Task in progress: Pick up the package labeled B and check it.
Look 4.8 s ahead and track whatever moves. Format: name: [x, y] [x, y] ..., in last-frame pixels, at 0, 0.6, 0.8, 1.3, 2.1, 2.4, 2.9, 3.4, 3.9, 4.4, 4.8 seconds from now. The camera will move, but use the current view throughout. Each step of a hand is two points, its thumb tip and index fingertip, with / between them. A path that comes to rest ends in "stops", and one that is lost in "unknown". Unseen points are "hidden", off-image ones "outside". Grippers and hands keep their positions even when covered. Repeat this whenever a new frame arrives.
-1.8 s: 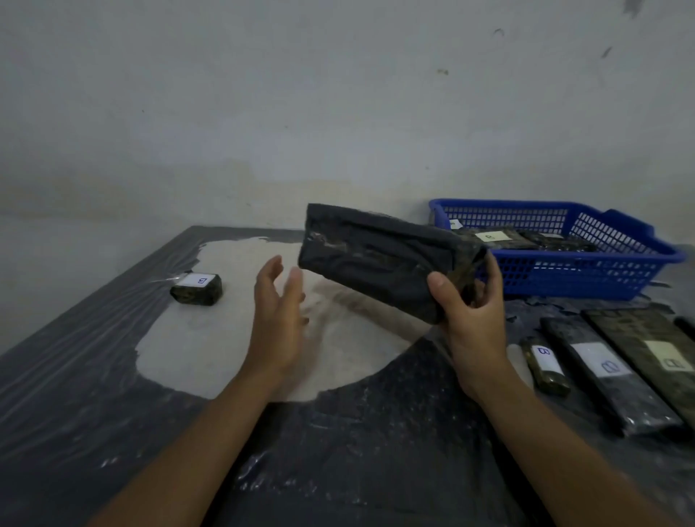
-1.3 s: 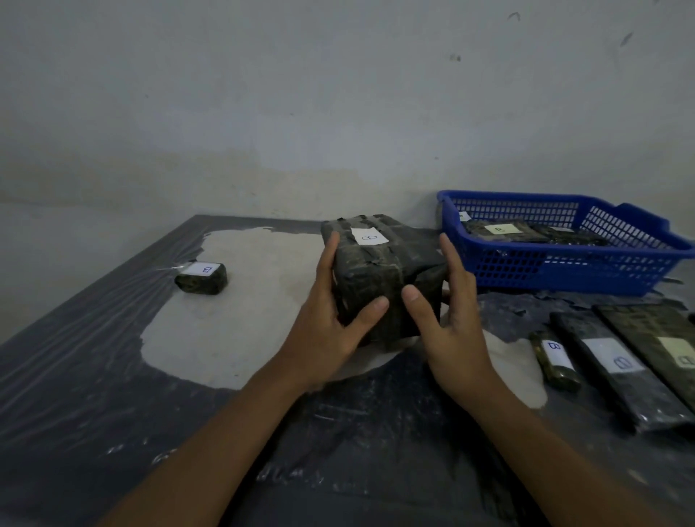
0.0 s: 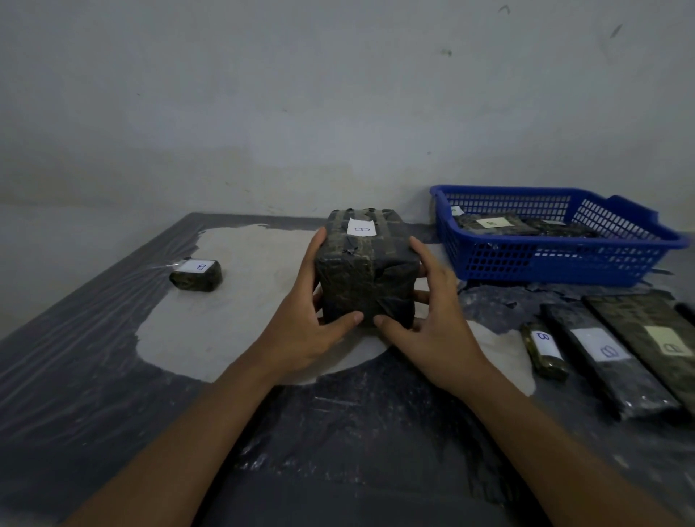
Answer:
large black wrapped package labeled B: [368, 265] [406, 254] [407, 253] [365, 267] [370, 269] [370, 272] [378, 266] [369, 271] [354, 270] [362, 254] [370, 258]
left hand: [361, 316]/[326, 231] [355, 322]/[353, 246] [368, 337]/[367, 257] [318, 271]/[290, 235] [331, 279]/[303, 251] [334, 305]/[295, 248] [318, 276]/[295, 238] [325, 280]/[287, 233] [287, 251]/[281, 235] [262, 240]/[298, 253] [303, 251]/[302, 277]
right hand: [372, 320]/[407, 240] [391, 287]/[459, 246] [396, 279]/[462, 256] [477, 248]/[411, 257] [401, 289]/[437, 237] [393, 300]/[437, 241] [428, 265]/[459, 229] [421, 279]/[450, 229] [396, 304]/[443, 220] [450, 253]/[443, 234] [489, 243]/[422, 250]

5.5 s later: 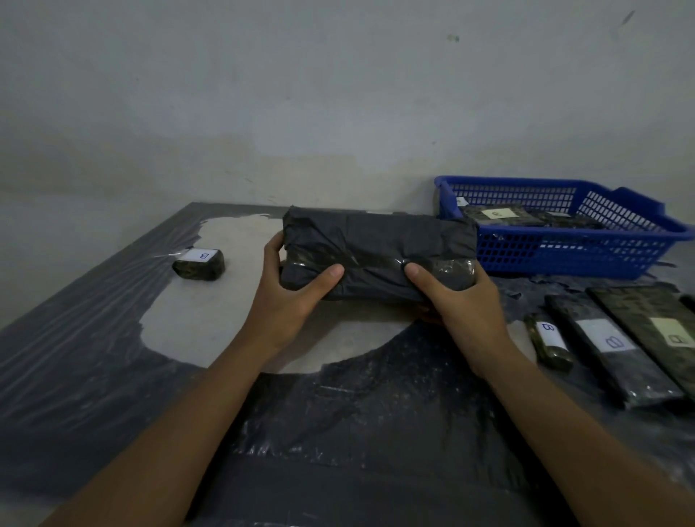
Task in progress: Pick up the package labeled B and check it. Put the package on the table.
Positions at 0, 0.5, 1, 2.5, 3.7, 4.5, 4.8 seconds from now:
large black wrapped package labeled B: [379, 256] [364, 248] [393, 281] [551, 317] [531, 314] stops
small dark wrapped package labeled B: [199, 264] [199, 264] [199, 264] [199, 264] [226, 253] [356, 257] [354, 257]
left hand: [340, 275]/[298, 231] [296, 239]/[291, 232] [286, 246]/[320, 250] [529, 297]/[486, 265] [248, 258]/[209, 247] [336, 263]/[335, 237] [337, 250]/[344, 247]
right hand: [408, 269]/[431, 248] [396, 299]/[440, 239] [440, 310]/[515, 215] [628, 365]/[623, 346] [309, 282]/[318, 285] [363, 262]/[367, 241] [361, 260]/[363, 240]

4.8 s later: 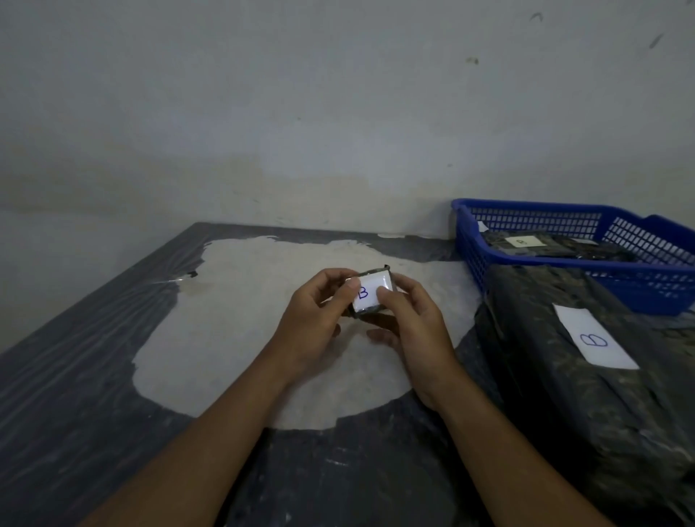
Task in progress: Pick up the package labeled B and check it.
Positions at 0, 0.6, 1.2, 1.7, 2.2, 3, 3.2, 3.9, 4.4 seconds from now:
small dark wrapped package labeled B: [371, 292] [370, 302] [372, 303] [372, 300] [373, 300] [371, 304] [370, 307] [369, 304] [371, 301]
left hand: [353, 283]/[360, 279] [361, 296]/[361, 278] [364, 295]/[366, 283] [364, 296]/[368, 291] [367, 294]/[367, 289] [362, 299]/[365, 284] [363, 302]/[365, 283] stops
right hand: [380, 295]/[380, 272] [379, 299]/[385, 267] [378, 302]/[378, 277] [377, 300]/[379, 279] [378, 298]/[375, 283] [378, 301]/[372, 286] [380, 301]/[375, 281] [375, 306]/[372, 287] [376, 305]/[378, 284]

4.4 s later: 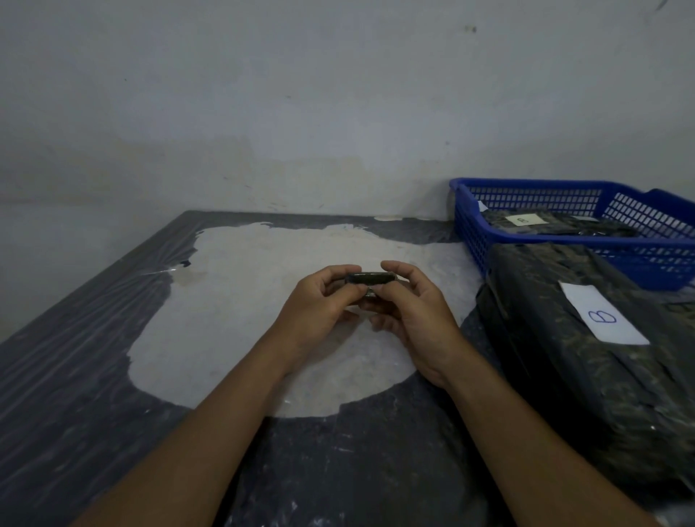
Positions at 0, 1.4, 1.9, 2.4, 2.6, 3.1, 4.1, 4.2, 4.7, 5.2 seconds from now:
left hand: [359, 288]/[364, 271] [356, 292]/[361, 268] [368, 279]/[369, 268] [360, 280]/[368, 268] [359, 281]/[369, 269] [364, 287]/[369, 274] [361, 279]/[372, 269] [362, 277]/[372, 269] [360, 281]/[370, 271] [364, 296]/[378, 263]

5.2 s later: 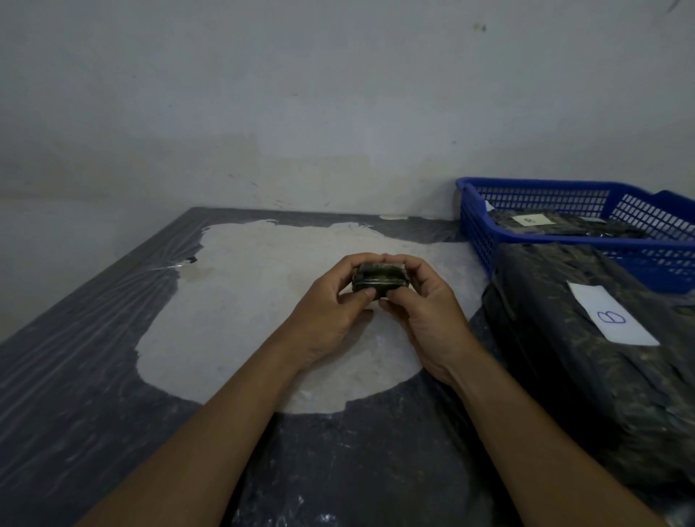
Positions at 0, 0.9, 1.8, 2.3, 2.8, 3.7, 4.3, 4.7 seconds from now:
small dark wrapped package labeled B: [380, 278] [378, 272] [370, 275] [368, 269] [369, 272] [371, 273] [365, 273] [381, 272]
left hand: [370, 294]/[384, 262] [372, 277]/[379, 274] [360, 262]/[366, 260] [372, 275]/[364, 257] [373, 284]/[364, 257] [375, 294]/[367, 264] [388, 291]/[353, 256] [376, 287]/[357, 254]
right hand: [386, 296]/[382, 265] [381, 283]/[378, 264] [381, 278]/[378, 259] [382, 280]/[377, 260] [380, 285]/[378, 264] [381, 292]/[376, 257] [389, 285]/[383, 254] [403, 272]/[406, 263]

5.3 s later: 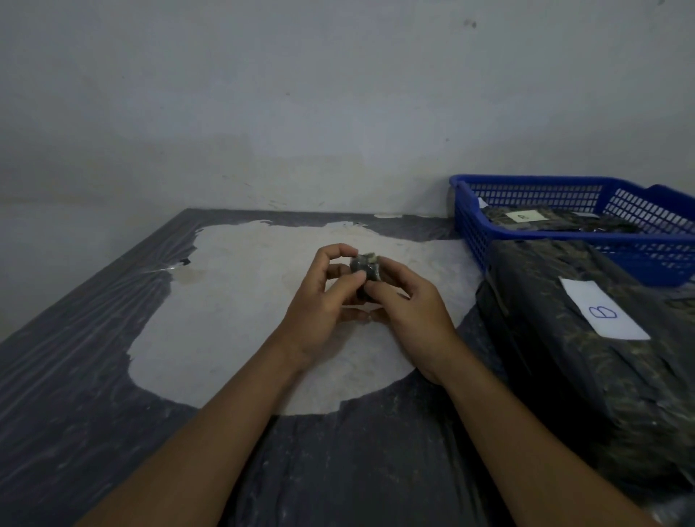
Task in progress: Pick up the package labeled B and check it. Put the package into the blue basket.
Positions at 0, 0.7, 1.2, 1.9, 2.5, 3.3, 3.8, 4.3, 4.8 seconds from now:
small dark wrapped package labeled B: [366, 274] [361, 277] [363, 278] [362, 280] [361, 266] [373, 281] [391, 277] [588, 183] [621, 221]
left hand: [360, 276]/[361, 256] [355, 282]/[355, 257] [357, 281]/[356, 258] [350, 276]/[356, 261] [333, 247]/[366, 270] [353, 256]/[373, 280] [377, 247]/[389, 275] [444, 256]/[441, 256] [450, 273]/[433, 249]
right hand: [367, 281]/[367, 256] [364, 287]/[369, 256] [367, 286]/[367, 258] [360, 286]/[370, 255] [383, 267]/[366, 266] [395, 272]/[387, 255] [385, 300]/[395, 265] [596, 208]/[599, 171] [637, 230]/[619, 215]

